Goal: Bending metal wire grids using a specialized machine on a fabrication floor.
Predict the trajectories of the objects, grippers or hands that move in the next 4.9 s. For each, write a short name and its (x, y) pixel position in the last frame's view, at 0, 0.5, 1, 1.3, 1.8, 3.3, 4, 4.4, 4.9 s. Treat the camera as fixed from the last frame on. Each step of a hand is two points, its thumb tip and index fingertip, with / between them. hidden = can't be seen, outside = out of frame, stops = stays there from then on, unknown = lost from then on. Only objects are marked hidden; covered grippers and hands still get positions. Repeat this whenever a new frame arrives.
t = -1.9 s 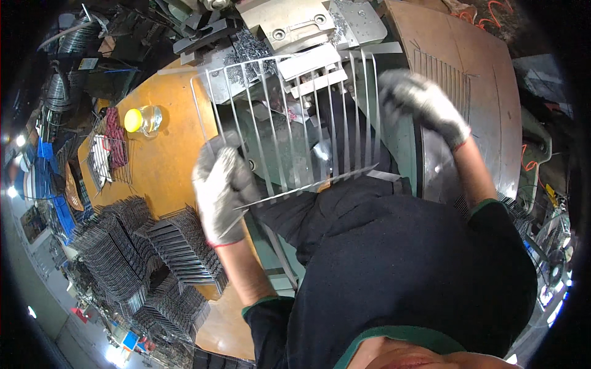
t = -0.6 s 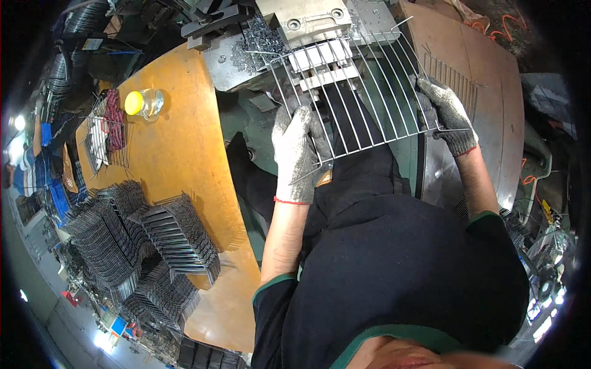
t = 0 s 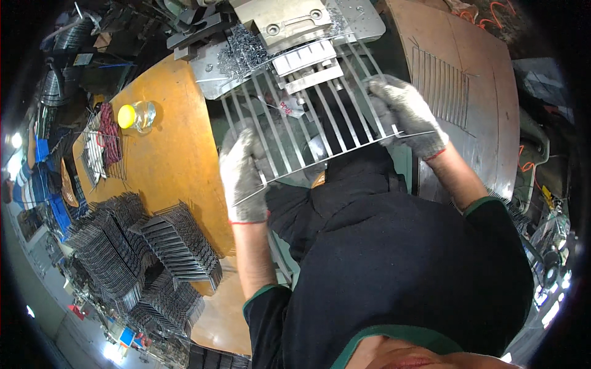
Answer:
metal wire grid: (309, 111) (303, 121) (298, 114) (298, 113) (455, 86) (440, 88) stops
metal wire grid: hidden hidden hidden hidden hidden (337, 100) (336, 94) (309, 107) (273, 138)
left hand: (250, 131)/(255, 123) (246, 141)/(251, 132) (242, 134)/(246, 125) (238, 137)/(242, 127) (179, 273)/(183, 276) (288, 114)/(290, 106) (288, 107)/(296, 103) (248, 125)/(257, 120) (226, 168)/(230, 162)
right hand: (378, 85)/(369, 89) (371, 90)/(362, 93) (365, 86)/(356, 88) (367, 88)/(356, 90) (489, 109)/(483, 101) (406, 83)/(396, 83) (408, 75)/(398, 78) (377, 85)/(367, 87) (423, 57)/(407, 52)

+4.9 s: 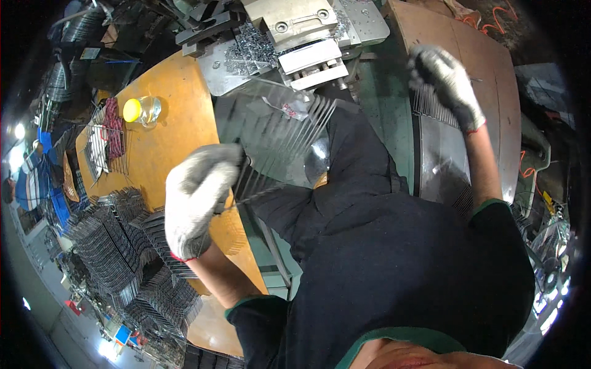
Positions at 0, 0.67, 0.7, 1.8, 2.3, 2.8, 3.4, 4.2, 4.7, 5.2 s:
metal wire grid: (275, 138) (336, 100) (335, 100) (298, 110) (449, 89) (442, 87) stops
metal wire grid: hidden hidden hidden hidden hidden (163, 258) (334, 107) (337, 93) (296, 109) (356, 142)
left hand: (229, 164)/(233, 159) (276, 113)/(283, 111) (290, 110)/(296, 107) (238, 131)/(250, 125) (171, 273)/(180, 284) (172, 287)/(174, 278) (275, 141)/(277, 132) (293, 113)/(298, 103) (243, 136)/(246, 128) (303, 152)/(296, 122)
right hand: (421, 58)/(406, 54) (407, 79)/(396, 79) (404, 78)/(393, 78) (364, 86)/(353, 90) (486, 107)/(481, 99) (476, 122)/(474, 117) (403, 94)/(395, 92) (405, 73)/(395, 75) (370, 85)/(360, 93) (376, 143)/(348, 128)

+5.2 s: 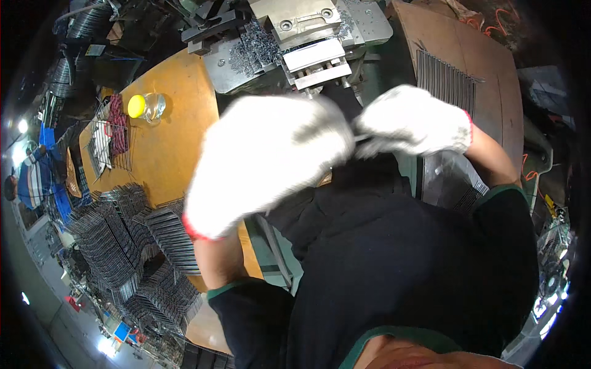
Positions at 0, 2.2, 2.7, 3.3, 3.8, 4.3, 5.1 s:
metal wire grid: (358, 138) (451, 88) (445, 87) stops
metal wire grid: hidden hidden (166, 258) (341, 103) (340, 91) (332, 101) (358, 156)
left hand: (305, 145)/(299, 115) (177, 268)/(181, 272) (170, 295)/(172, 289) (279, 124)/(282, 117) (297, 106)/(303, 99) (273, 115)/(281, 108) (332, 170)/(335, 144)
right hand: (378, 139)/(350, 124) (490, 109)/(484, 103) (475, 120)/(476, 116) (407, 91)/(397, 90) (409, 74)/(400, 77) (394, 74)/(386, 77) (374, 160)/(355, 139)

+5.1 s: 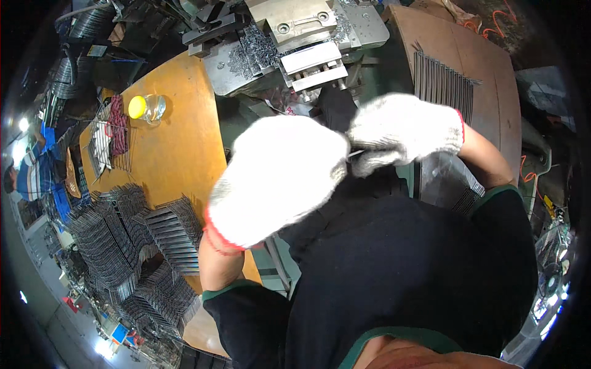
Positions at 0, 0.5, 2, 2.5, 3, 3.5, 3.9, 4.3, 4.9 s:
metal wire grid: (355, 153) (336, 98) (427, 88) (440, 94) stops
metal wire grid: hidden hidden hidden hidden (182, 202) (341, 99) (341, 95) (331, 102) (291, 142)
left hand: (329, 166)/(331, 140) (295, 107)/(298, 103) (154, 232)/(153, 229) (188, 273)/(189, 268) (181, 260)/(174, 247) (290, 109)/(293, 101) (294, 106)/(299, 99) (275, 115)/(282, 109) (256, 159)/(256, 152)
right hand: (371, 158)/(352, 137) (407, 82)/(396, 83) (476, 100)/(467, 95) (476, 113)/(472, 112) (421, 96)/(409, 87) (405, 85)/(396, 86) (406, 79)/(397, 82) (393, 81)/(385, 83) (425, 54)/(410, 49)

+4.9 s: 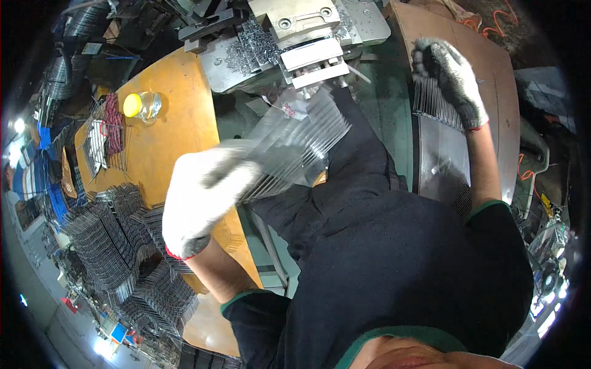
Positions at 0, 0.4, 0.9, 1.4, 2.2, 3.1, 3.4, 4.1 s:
metal wire grid: (291, 143) (330, 117) (337, 92) (337, 91) (397, 87) (446, 89) stops
metal wire grid: hidden hidden hidden hidden hidden (141, 248) (316, 125) (339, 90)
left hand: (256, 163)/(255, 155) (174, 112)/(182, 96) (292, 98)/(299, 94) (290, 99)/(296, 95) (165, 210)/(165, 206) (159, 299)/(153, 286) (253, 177)/(249, 158) (295, 100)/(299, 95)
right hand: (428, 53)/(412, 47) (401, 103)/(392, 94) (409, 75)/(399, 76) (410, 74)/(399, 76) (459, 96)/(449, 89) (474, 95)/(476, 89) (397, 117)/(383, 106) (409, 74)/(400, 77)

